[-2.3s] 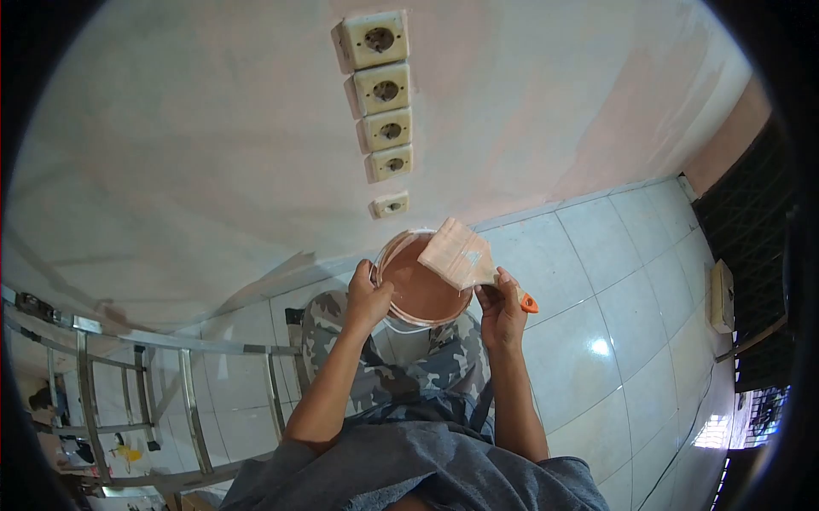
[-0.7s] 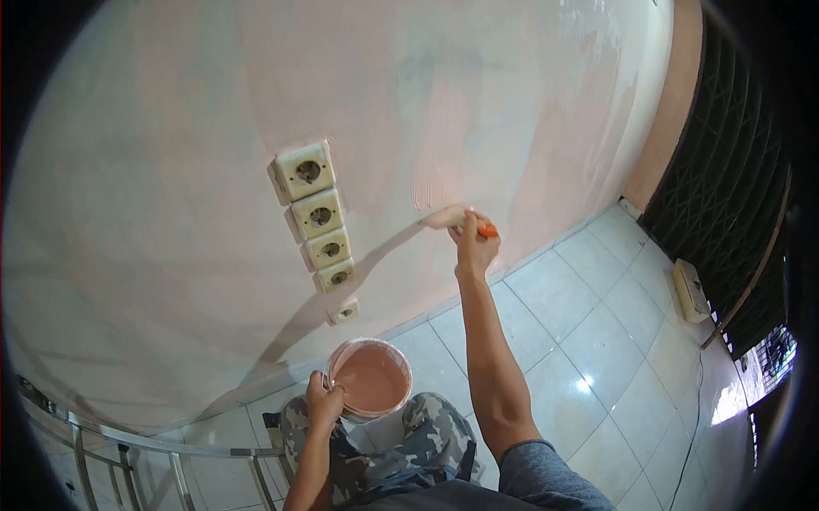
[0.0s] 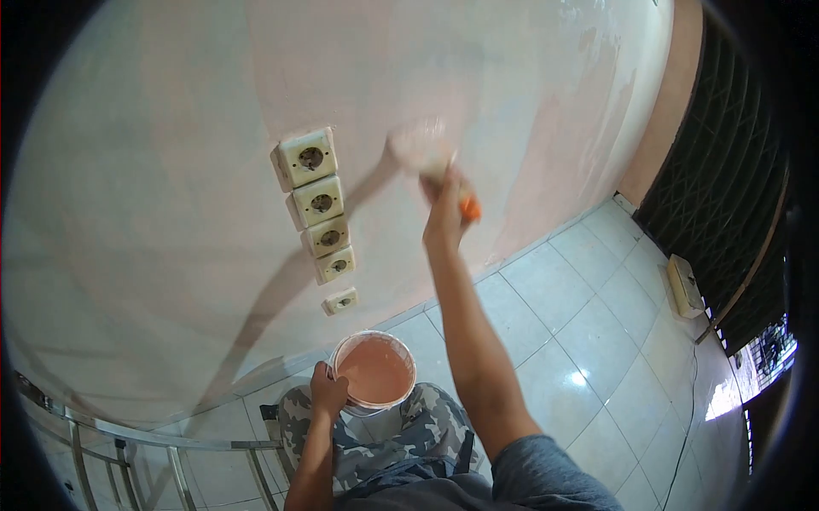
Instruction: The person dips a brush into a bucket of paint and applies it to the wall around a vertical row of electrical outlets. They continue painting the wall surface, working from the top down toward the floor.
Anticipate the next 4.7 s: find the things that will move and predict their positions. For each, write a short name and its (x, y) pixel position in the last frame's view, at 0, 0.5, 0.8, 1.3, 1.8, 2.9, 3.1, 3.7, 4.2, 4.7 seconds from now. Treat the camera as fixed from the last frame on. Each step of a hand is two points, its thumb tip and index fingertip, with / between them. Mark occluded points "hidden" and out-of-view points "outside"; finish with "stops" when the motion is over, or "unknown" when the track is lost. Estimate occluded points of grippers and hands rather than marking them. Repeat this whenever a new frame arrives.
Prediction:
wide paintbrush with orange-tipped handle: (434, 161) (431, 72) (426, 84) (402, 193) (399, 110) (388, 189) (394, 250) (455, 116) (469, 190) (477, 175)
right hand: (452, 170)/(449, 170) (452, 49)/(441, 59) (450, 88)/(446, 87) (416, 177)/(410, 179) (422, 121)/(417, 115) (402, 206)/(397, 198) (411, 254)/(406, 249) (480, 124)/(473, 121) (484, 174)/(478, 185) (496, 184)/(489, 179)

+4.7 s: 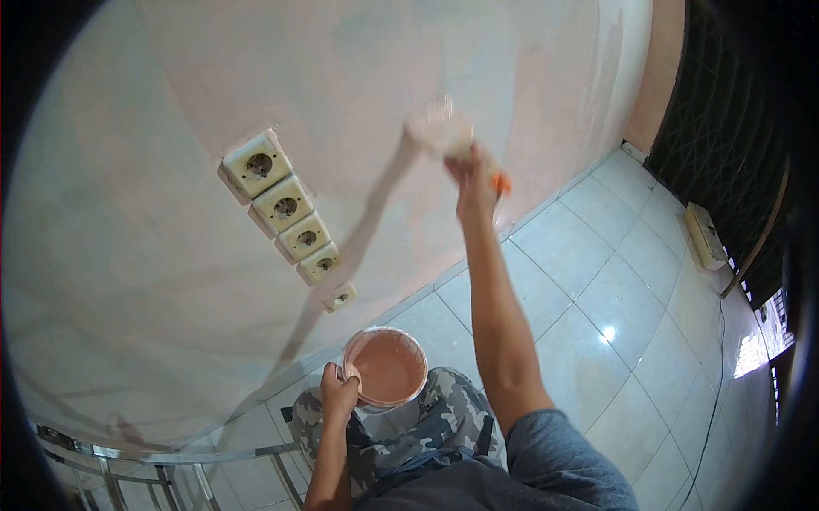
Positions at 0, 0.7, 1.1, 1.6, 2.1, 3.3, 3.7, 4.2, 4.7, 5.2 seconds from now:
wide paintbrush with orange-tipped handle: (456, 142) outside (475, 173) (504, 72) (415, 337) (410, 354) (435, 345) (445, 333) (466, 270) (492, 155)
small white bucket of pink paint: (385, 368) (386, 359) (387, 360) (386, 359) (383, 358) (386, 369) (390, 358) (397, 352) (407, 340) (411, 327)
left hand: (352, 376)/(344, 372) (354, 370)/(347, 367) (356, 369)/(349, 365) (354, 368)/(344, 365) (353, 369)/(342, 368) (357, 379)/(347, 373) (359, 369)/(353, 365) (367, 366)/(362, 360) (374, 356)/(368, 350) (377, 343)/(370, 336)
right hand: (478, 149)/(471, 144) outside (494, 171)/(488, 173) (531, 73)/(517, 69) (422, 333)/(418, 327) (416, 350)/(414, 348) (461, 339)/(453, 335) (476, 335)/(466, 328) (498, 281)/(485, 271) (515, 165)/(508, 162)

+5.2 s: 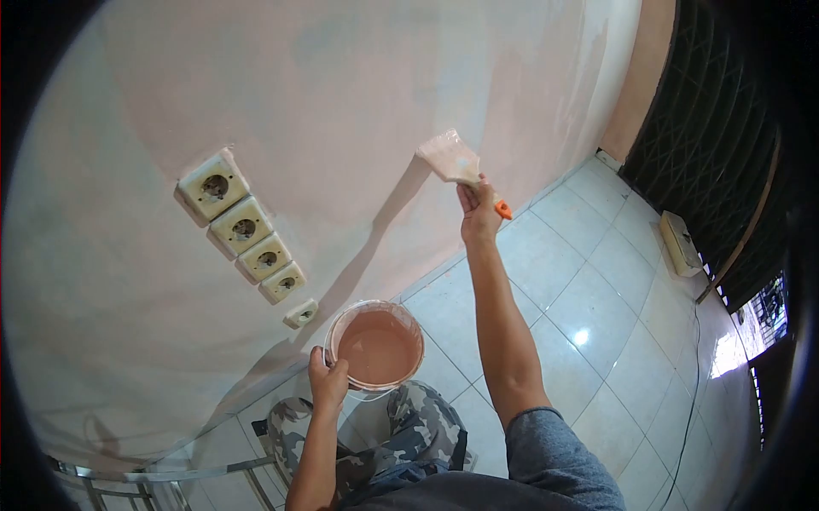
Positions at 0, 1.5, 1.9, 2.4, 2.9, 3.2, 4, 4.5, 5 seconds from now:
wide paintbrush with orange-tipped handle: (462, 170) (501, 86) (497, 125) (508, 109) (479, 233) (474, 217) (469, 222) (485, 104) (443, 207)
small white bucket of pink paint: (376, 346) (354, 374) (353, 376) (353, 376) stops
left hand: (342, 363)/(335, 356) (328, 388)/(317, 376) (332, 387)/(320, 378) (330, 382)/(321, 381) (326, 385)/(319, 383) (322, 387)/(312, 385) (323, 386)/(316, 386) stops
right hand: (485, 181)/(478, 176) (518, 73)/(516, 80) (515, 129)/(512, 127) (524, 103)/(520, 100) (493, 230)/(488, 230) (483, 210)/(482, 214) (479, 214)/(476, 218) (507, 110)/(500, 105) (458, 196)/(453, 200)

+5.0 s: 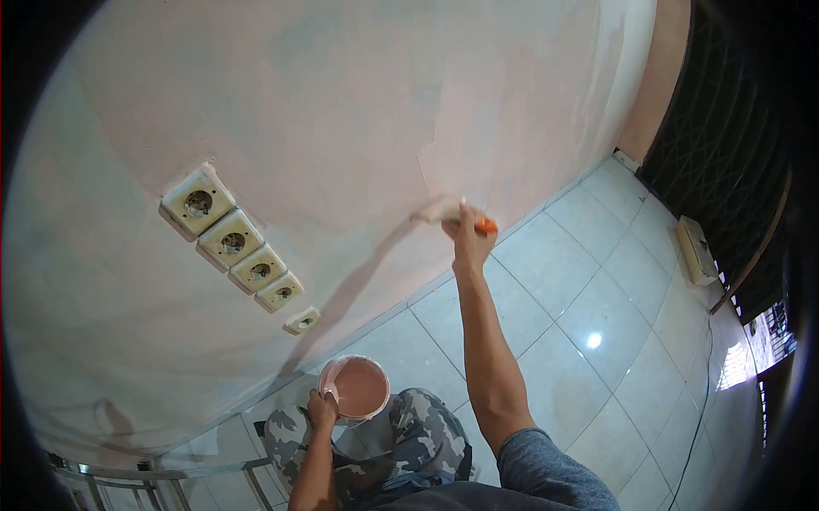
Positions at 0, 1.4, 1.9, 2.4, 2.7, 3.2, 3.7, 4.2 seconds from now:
wide paintbrush with orange-tipped handle: (450, 215) outside (480, 68) hidden outside outside hidden hidden
right hand: (466, 203)/(462, 207) outside (498, 52)/(497, 66) unknown

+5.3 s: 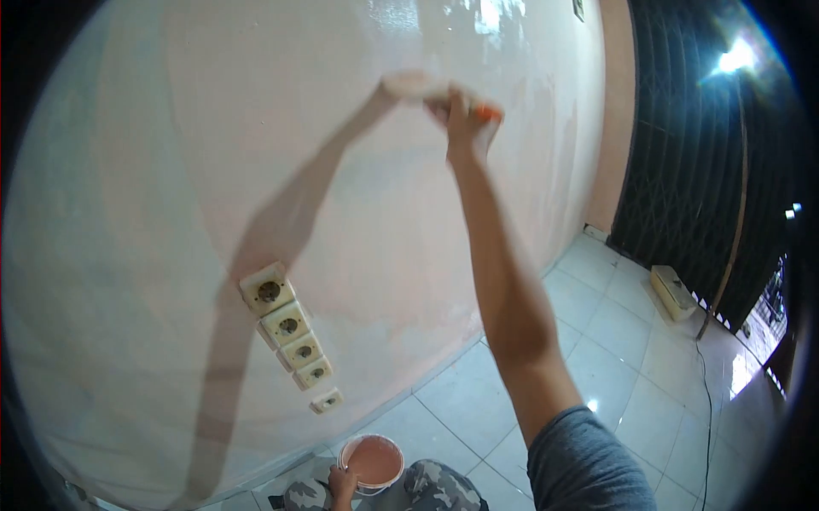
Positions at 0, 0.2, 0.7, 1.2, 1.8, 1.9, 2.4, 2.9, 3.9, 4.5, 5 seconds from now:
wide paintbrush with orange-tipped handle: (434, 93) (451, 189) outside (455, 223) (418, 19) (412, 82) (438, 367) (491, 430) (473, 407) (465, 390) (384, 441)
left hand: (350, 468)/(338, 471) (352, 472)/(341, 474) (347, 469)/(335, 470) (351, 472)/(340, 473) (350, 469)/(341, 470) (350, 469)/(341, 470) (354, 471)/(342, 472) (356, 470)/(340, 468) (357, 447)/(352, 440) (347, 451)/(348, 436) (357, 448)/(353, 436)
right hand: (449, 89)/(452, 98) (463, 179)/(462, 182) outside (471, 208)/(469, 208) (436, 22)/(438, 24) (434, 79)/(430, 79) (455, 374)/(452, 366) (505, 435)/(506, 431) (485, 405)/(485, 404) (479, 391)/(477, 389) (380, 435)/(387, 435)

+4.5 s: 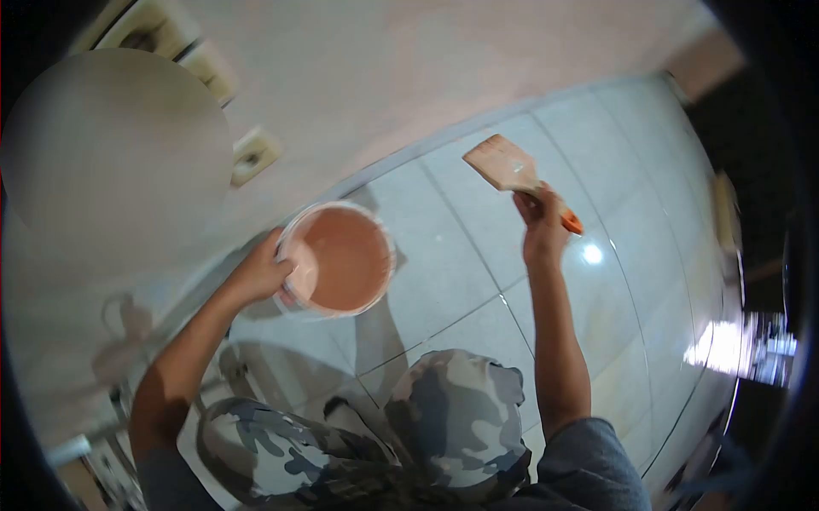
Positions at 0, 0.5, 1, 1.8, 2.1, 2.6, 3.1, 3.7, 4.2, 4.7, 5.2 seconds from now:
wide paintbrush with orange-tipped handle: (520, 178) (356, 249) (340, 245) (400, 260) (428, 250) (483, 206) (549, 124) (539, 99) (560, 120) (544, 115) (558, 115)
small white bucket of pink paint: (337, 259) (343, 260) (352, 259) (361, 258) (367, 253) (374, 260) (362, 259) stops
left hand: (289, 263)/(296, 230) (305, 261)/(303, 232) (312, 265)/(310, 232) (318, 259)/(320, 228) (324, 256)/(327, 226) (327, 260)/(335, 220) (318, 261)/(324, 224) stops
right hand: (547, 189)/(539, 184) (350, 238)/(365, 236) (334, 244)/(346, 245) (404, 272)/(403, 258) (447, 250)/(441, 246) (512, 220)/(500, 209) (564, 138)/(560, 135) (554, 95)/(561, 106) (573, 123)/(573, 126) (557, 115)/(561, 123) (572, 118)/(572, 121)

